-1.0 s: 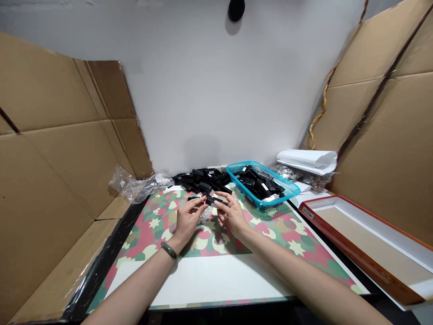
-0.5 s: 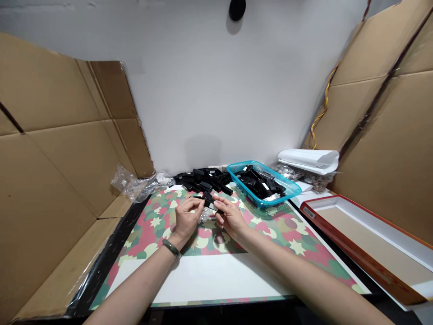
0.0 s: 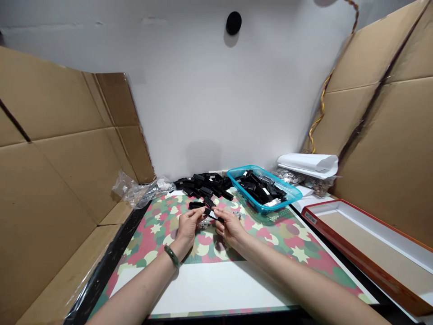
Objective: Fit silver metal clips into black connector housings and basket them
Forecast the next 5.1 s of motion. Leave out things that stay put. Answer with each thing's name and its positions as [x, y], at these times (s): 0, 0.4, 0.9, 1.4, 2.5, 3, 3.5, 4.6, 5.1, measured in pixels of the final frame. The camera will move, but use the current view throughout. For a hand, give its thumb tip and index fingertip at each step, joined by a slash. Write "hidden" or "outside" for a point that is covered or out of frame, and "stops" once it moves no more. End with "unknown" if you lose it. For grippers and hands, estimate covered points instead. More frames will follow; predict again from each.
black connector housing: [212, 214] [214, 213] [212, 212] [265, 179] hidden hidden hidden hidden hidden
black connector housing: hidden hidden hidden hidden [190, 195] [217, 205] [215, 210] [208, 204] [208, 206]
left hand: [206, 208]/[206, 209] [206, 206]/[206, 206] [203, 205]/[203, 204] [196, 198]/[196, 197] [195, 197]/[194, 197] [216, 211]/[211, 201] [214, 213]/[211, 201] [207, 206]/[203, 198] [208, 209]/[207, 202]
right hand: [212, 208]/[214, 208] [214, 206]/[213, 205] [214, 206]/[215, 207] [259, 179]/[257, 174] [236, 197]/[232, 199] [221, 211]/[217, 207] [223, 203]/[221, 219] [234, 205]/[235, 208] [238, 219]/[240, 222]

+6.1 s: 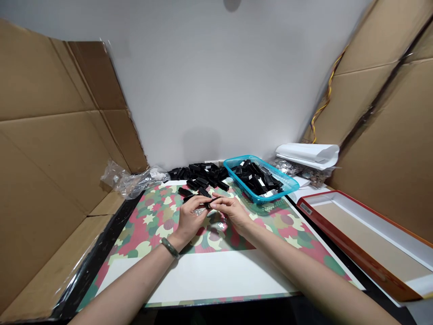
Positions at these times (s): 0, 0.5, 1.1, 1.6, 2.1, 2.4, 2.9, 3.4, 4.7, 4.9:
black connector housing: [209, 202] [212, 202] [214, 200] [212, 202] [213, 203] [213, 204] [217, 210] [215, 210] stops
left hand: [208, 206]/[212, 202] [208, 207]/[213, 202] [213, 206]/[215, 200] [212, 205]/[211, 197] [211, 204]/[212, 196] [212, 205]/[213, 197] [210, 206]/[211, 193] [209, 206]/[210, 191] [206, 200]/[205, 214] [207, 200]/[207, 211]
right hand: [210, 205]/[212, 206] [209, 206]/[211, 207] [211, 204]/[211, 206] [217, 197]/[216, 192] [216, 196]/[213, 203] [217, 198]/[215, 197] [215, 211]/[208, 210] [213, 210]/[207, 208] [210, 203]/[209, 206] [210, 202]/[209, 207]

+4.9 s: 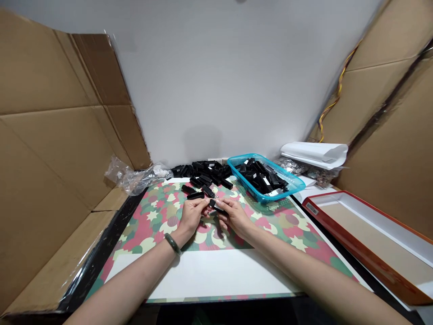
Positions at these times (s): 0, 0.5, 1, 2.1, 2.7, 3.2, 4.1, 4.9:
black connector housing: [217, 207] [218, 206] [212, 200] [203, 196] [207, 200] [210, 204] [212, 203] [222, 211]
small silver metal clip: hidden hidden hidden [226, 216] [222, 202] [218, 201] [216, 200] [214, 203]
left hand: [212, 198]/[211, 209] [208, 194]/[211, 202] [211, 203]/[211, 197] [206, 198]/[208, 193] [207, 204]/[213, 197] [210, 207]/[217, 201] [216, 207]/[215, 199] [217, 210]/[219, 203]
right hand: [215, 201]/[214, 205] [216, 199]/[216, 204] [222, 194]/[219, 196] [229, 219]/[229, 218] [222, 202]/[226, 202] [219, 204]/[221, 200] [219, 202]/[215, 198] [217, 215]/[213, 207]

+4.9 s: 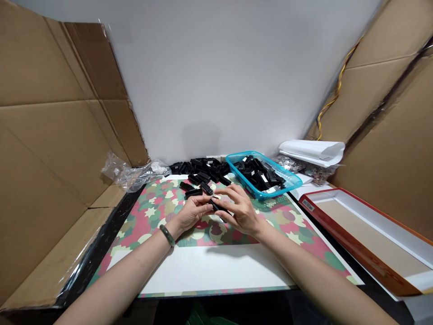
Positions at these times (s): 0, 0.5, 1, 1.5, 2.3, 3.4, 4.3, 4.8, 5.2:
left hand: [215, 206]/[217, 199] [214, 207]/[216, 198] [214, 207]/[216, 199] [215, 206]/[217, 200] [215, 208]/[216, 204] [215, 206]/[216, 200] [209, 197]/[213, 198] [208, 194]/[208, 197] [208, 192]/[207, 193]
right hand: [215, 211]/[211, 203] [215, 210]/[211, 200] [215, 210]/[209, 199] [215, 210]/[210, 200] [215, 210]/[209, 203] [215, 212]/[209, 199] [220, 192]/[224, 200] [217, 192]/[220, 202] [217, 192]/[218, 202]

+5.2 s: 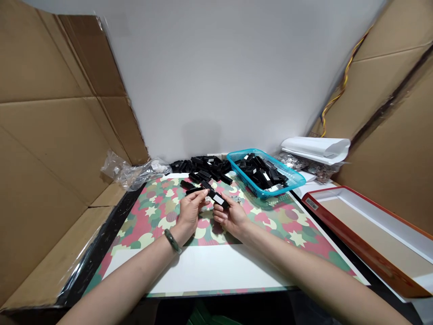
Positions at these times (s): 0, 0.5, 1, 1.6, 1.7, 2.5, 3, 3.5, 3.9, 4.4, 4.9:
black connector housing: [219, 200] [216, 202] [211, 199] [257, 163] hidden hidden hidden hidden hidden hidden hidden
black connector housing: [194, 190] [194, 190] [194, 190] [194, 190] [194, 190] [205, 191] [234, 196] [229, 193] [215, 191] [207, 195] [214, 194]
small silver metal clip: hidden hidden hidden hidden hidden hidden hidden hidden hidden [231, 197] [215, 202]
left hand: [209, 191]/[208, 191] [210, 191]/[208, 194] [205, 188]/[204, 193] [194, 182]/[196, 186] [192, 181]/[194, 185] [199, 191]/[198, 191] [213, 197]/[215, 199] [210, 195]/[208, 187] [205, 190]/[202, 183] [207, 191]/[205, 185] [207, 190]/[197, 191]
right hand: [218, 191]/[219, 201] [217, 195]/[216, 206] [215, 197]/[215, 209] [255, 165]/[257, 159] [253, 170]/[255, 164] [232, 186]/[230, 188] [211, 216]/[211, 187] [216, 204]/[213, 195] [235, 187]/[231, 187] [234, 199]/[231, 202] [217, 200]/[214, 204]

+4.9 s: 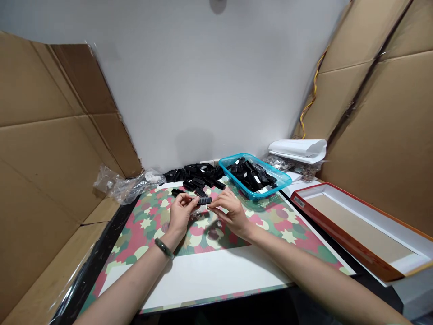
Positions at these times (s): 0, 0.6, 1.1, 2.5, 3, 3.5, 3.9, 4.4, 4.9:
black connector housing: [202, 200] [208, 202] [210, 205] [210, 204] [210, 203] [211, 203] [210, 203] [213, 207] [210, 210]
left hand: [199, 197]/[191, 198] [212, 209]/[212, 197] [207, 211]/[214, 199] [209, 209]/[214, 200] [208, 208]/[215, 201] [210, 207]/[214, 200] [205, 203]/[209, 196] [208, 210]/[210, 202] [209, 211]/[213, 204]
right hand: [210, 206]/[207, 210] [210, 203]/[210, 206] [207, 209]/[208, 209] [207, 211]/[208, 209] [207, 209]/[208, 209] [207, 209]/[207, 209] [210, 209]/[208, 198] [212, 211]/[206, 203] [213, 216]/[201, 213]

